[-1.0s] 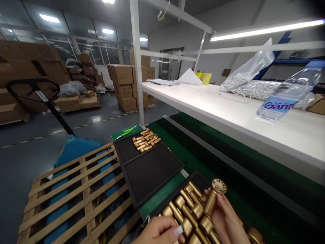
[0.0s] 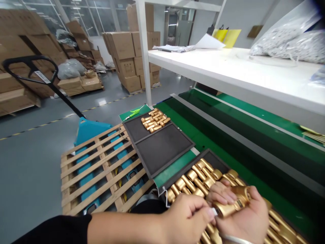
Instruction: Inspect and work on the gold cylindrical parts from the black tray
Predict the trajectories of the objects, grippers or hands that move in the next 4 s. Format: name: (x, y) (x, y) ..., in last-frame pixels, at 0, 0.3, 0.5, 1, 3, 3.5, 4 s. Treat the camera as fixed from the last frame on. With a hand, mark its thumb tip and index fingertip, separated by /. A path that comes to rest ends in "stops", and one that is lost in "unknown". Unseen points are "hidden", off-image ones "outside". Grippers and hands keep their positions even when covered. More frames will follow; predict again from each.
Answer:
white charging cable: (214, 212) (213, 213) (212, 213) (210, 215) hidden hidden (202, 212)
gold handheld fan: (232, 203) (229, 204) (227, 203) (243, 211) hidden hidden hidden
gold handheld fan: hidden hidden hidden hidden hidden (232, 176) (241, 203)
left hand: (211, 212)/(214, 225) (211, 214)/(204, 225) (210, 215)/(203, 226) (209, 212)/(208, 229) unknown
right hand: (247, 187)/(234, 188) (241, 187)/(231, 188) (236, 186)/(226, 187) (264, 197)/(240, 198) unknown

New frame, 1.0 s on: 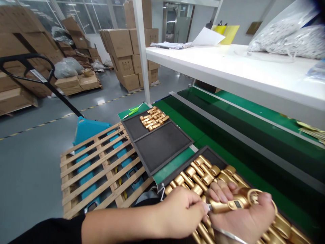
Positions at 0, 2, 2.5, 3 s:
white charging cable: (207, 208) hidden hidden (200, 206)
gold handheld fan: hidden hidden (229, 171) (238, 197)

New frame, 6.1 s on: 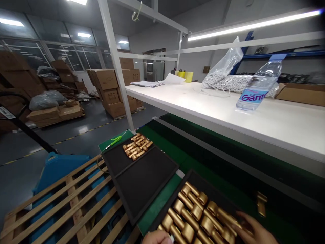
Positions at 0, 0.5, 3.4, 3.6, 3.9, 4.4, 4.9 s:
white charging cable: hidden outside hidden (175, 222) (185, 234) (184, 237) (186, 242)
gold handheld fan: (244, 224) (220, 239) hidden hidden hidden hidden hidden
gold handheld fan: hidden hidden (228, 209) (223, 197) (203, 217) (205, 224) (209, 229)
right hand: (236, 225)/(236, 215) (231, 221)/(217, 215) (229, 197)/(230, 197) (238, 196)/(224, 191) (197, 205)/(197, 197) (197, 208)/(202, 206) (202, 215)/(206, 215)

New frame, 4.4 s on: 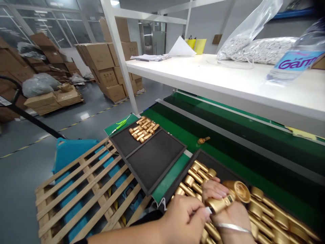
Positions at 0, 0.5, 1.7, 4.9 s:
white charging cable: (208, 211) (210, 215) (213, 225) hidden
gold handheld fan: (228, 199) (230, 203) (236, 214) hidden
left hand: (206, 212)/(203, 226) (208, 217)/(205, 234) (214, 231)/(203, 238) unknown
right hand: (219, 186)/(223, 184) (223, 191)/(227, 191) (220, 198)/(232, 201) (295, 234)/(280, 216)

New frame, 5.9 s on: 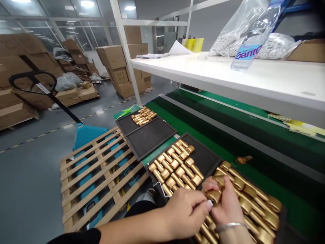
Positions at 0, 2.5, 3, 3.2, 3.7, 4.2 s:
white charging cable: (210, 203) hidden hidden hidden (219, 219) (218, 219)
gold handheld fan: hidden hidden (191, 162) (196, 162) (233, 205) (238, 209)

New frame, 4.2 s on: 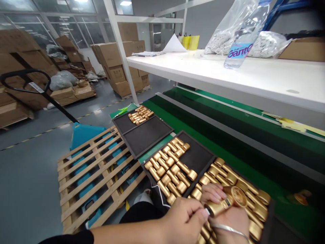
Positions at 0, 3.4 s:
white charging cable: (207, 212) (198, 214)
left hand: (206, 214)/(203, 228) (200, 215)/(192, 223)
right hand: (230, 193)/(226, 192) (248, 205)/(247, 199)

